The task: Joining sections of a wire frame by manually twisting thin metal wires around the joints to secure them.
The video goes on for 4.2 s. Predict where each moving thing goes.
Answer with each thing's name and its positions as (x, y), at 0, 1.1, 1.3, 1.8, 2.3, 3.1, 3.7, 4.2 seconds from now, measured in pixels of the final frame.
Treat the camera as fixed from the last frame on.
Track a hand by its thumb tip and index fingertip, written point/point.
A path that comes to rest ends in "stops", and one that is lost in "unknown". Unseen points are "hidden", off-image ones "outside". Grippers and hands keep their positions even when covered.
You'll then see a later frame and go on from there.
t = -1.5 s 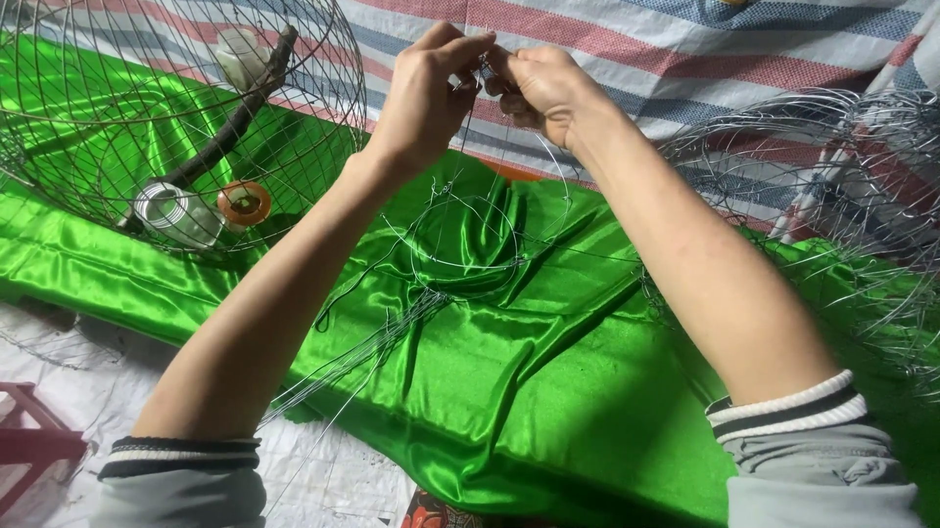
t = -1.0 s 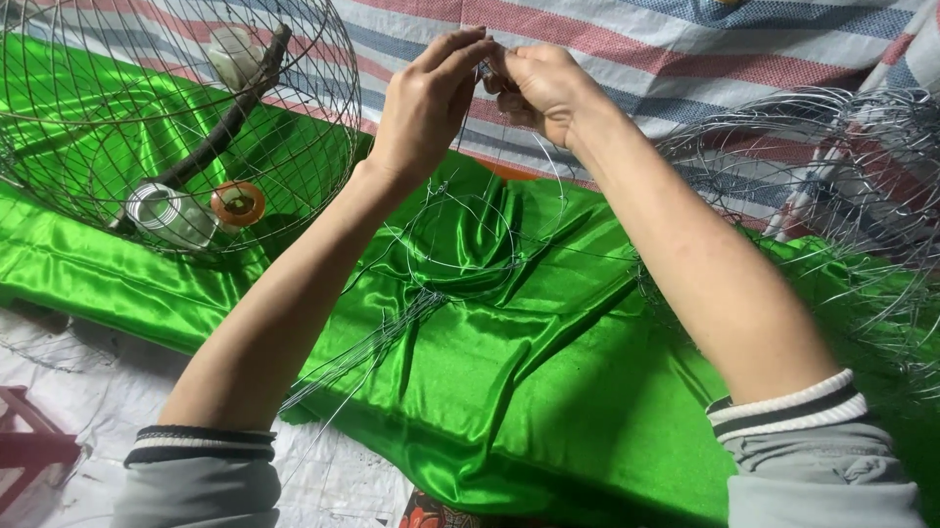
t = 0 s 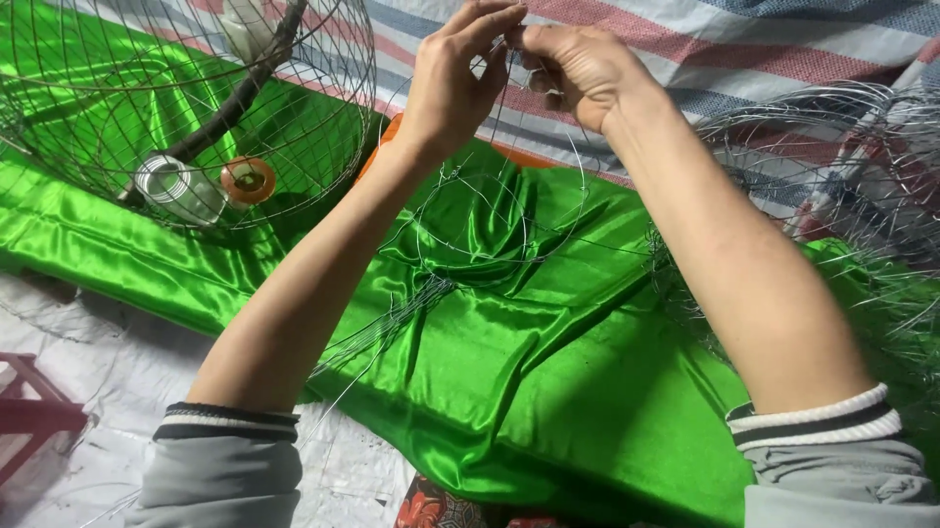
left hand: (498, 47)/(526, 6) (496, 47)/(513, 5) (493, 51)/(517, 6) (489, 46)/(515, 23) (491, 51)/(516, 11) (490, 44)/(506, 64) (514, 63)/(518, 44) (500, 34)/(514, 44)
right hand: (521, 38)/(530, 43) (509, 45)/(509, 43) (507, 41)/(515, 43) (501, 41)/(511, 47) (506, 44)/(515, 48) (503, 46)/(512, 54) (505, 39)/(513, 50) (515, 35)/(519, 40)

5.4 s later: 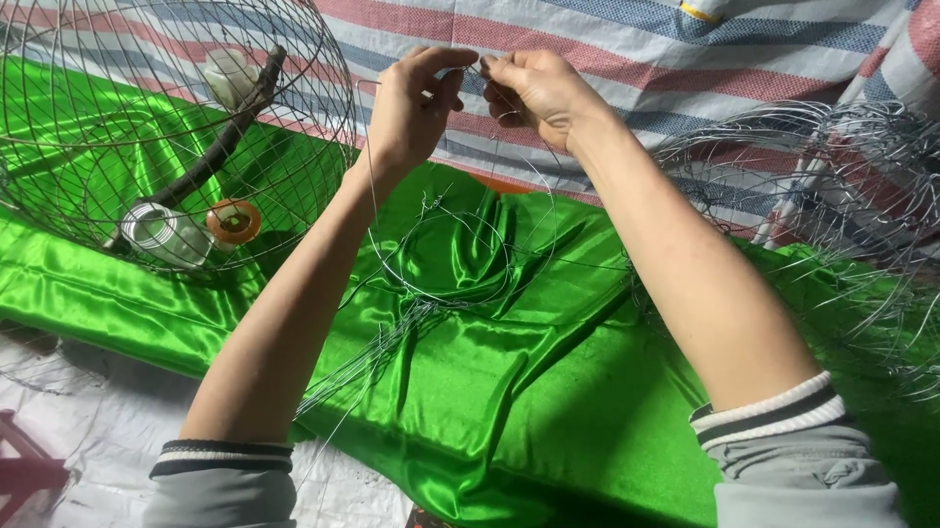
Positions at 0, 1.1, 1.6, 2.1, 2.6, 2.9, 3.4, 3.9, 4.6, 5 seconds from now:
left hand: (458, 75)/(478, 56) (457, 69)/(472, 56) (466, 73)/(474, 63) (472, 73)/(482, 63) (470, 70)/(480, 65) (470, 69)/(489, 42) (481, 71)/(499, 46) (485, 73)/(500, 47) (477, 90)/(489, 54) (483, 46)/(487, 84)
right hand: (486, 64)/(489, 76) (473, 59)/(478, 66) (473, 61)/(491, 71) (470, 64)/(479, 79) (472, 60)/(480, 77) (480, 68)/(479, 73) (485, 81)/(481, 75) (487, 82)/(484, 76) (494, 85)/(494, 83) (491, 73)/(494, 76)

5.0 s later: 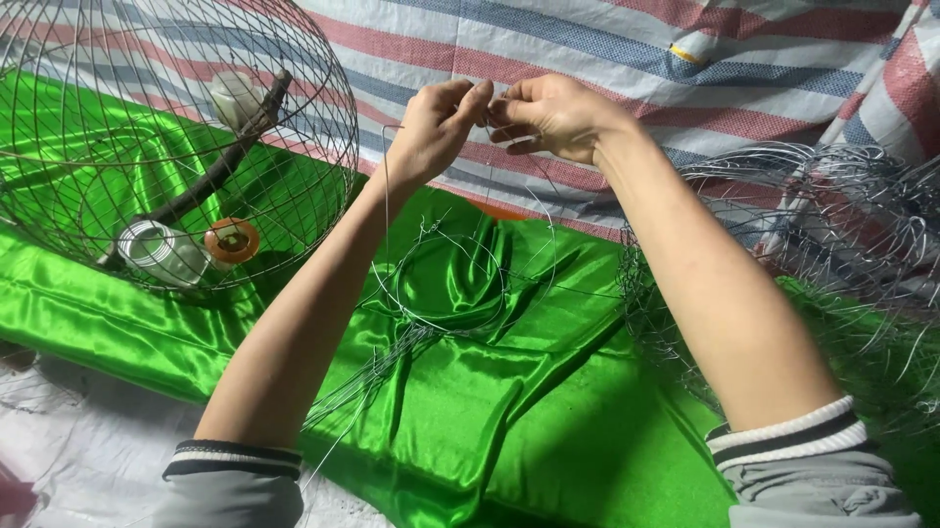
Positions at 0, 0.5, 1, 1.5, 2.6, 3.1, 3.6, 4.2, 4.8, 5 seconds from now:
wire frame with rings: (464, 238) (466, 236) (468, 234) (469, 231) (477, 244) stops
left hand: (488, 85)/(489, 119) (496, 106)/(506, 75) (492, 96)/(513, 83) (505, 92)/(503, 88) (489, 87)/(488, 97) (487, 94)/(494, 96) (490, 92)/(485, 101) (491, 126)/(500, 100) (500, 129)/(506, 121) (496, 119)/(501, 108)
right hand: (494, 109)/(496, 111) (497, 102)/(500, 109) (505, 106)/(508, 110) (498, 110)/(506, 114) (491, 84)/(488, 88) (480, 101)/(482, 83) (480, 89)/(489, 83) (496, 91)/(502, 88) (501, 92)/(506, 93) (500, 100)/(504, 88)

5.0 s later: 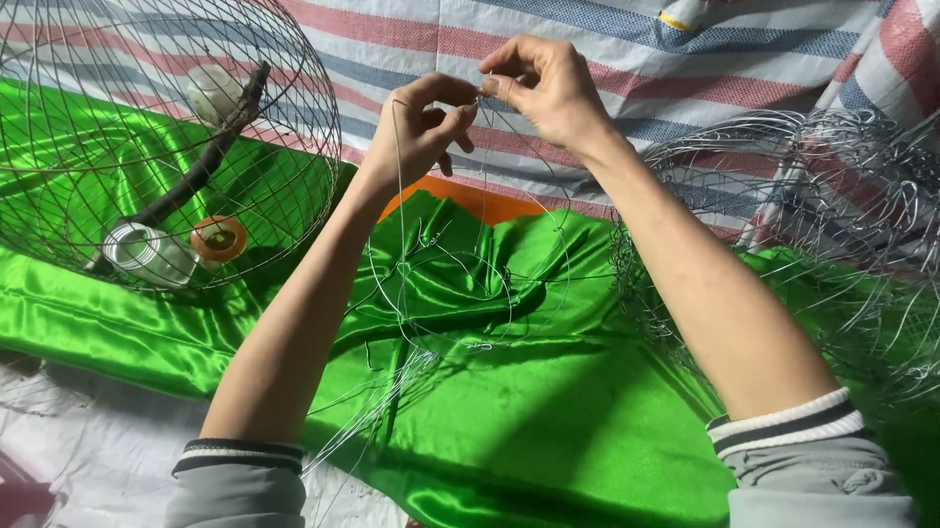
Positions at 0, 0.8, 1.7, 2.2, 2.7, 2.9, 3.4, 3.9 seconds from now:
left hand: (474, 107)/(480, 95) (479, 103)/(475, 108) (463, 98)/(466, 104) (457, 108)/(464, 96) (458, 115)/(467, 94) (459, 123)/(468, 91) (441, 134)/(429, 83) (309, 291)/(325, 256)
right hand: (479, 86)/(482, 74) (483, 88)/(478, 82) (467, 94)/(463, 81) (468, 108)/(467, 77) (454, 130)/(469, 76) (473, 159)/(489, 69) (561, 190)/(580, 134) (582, 350)/(588, 316)

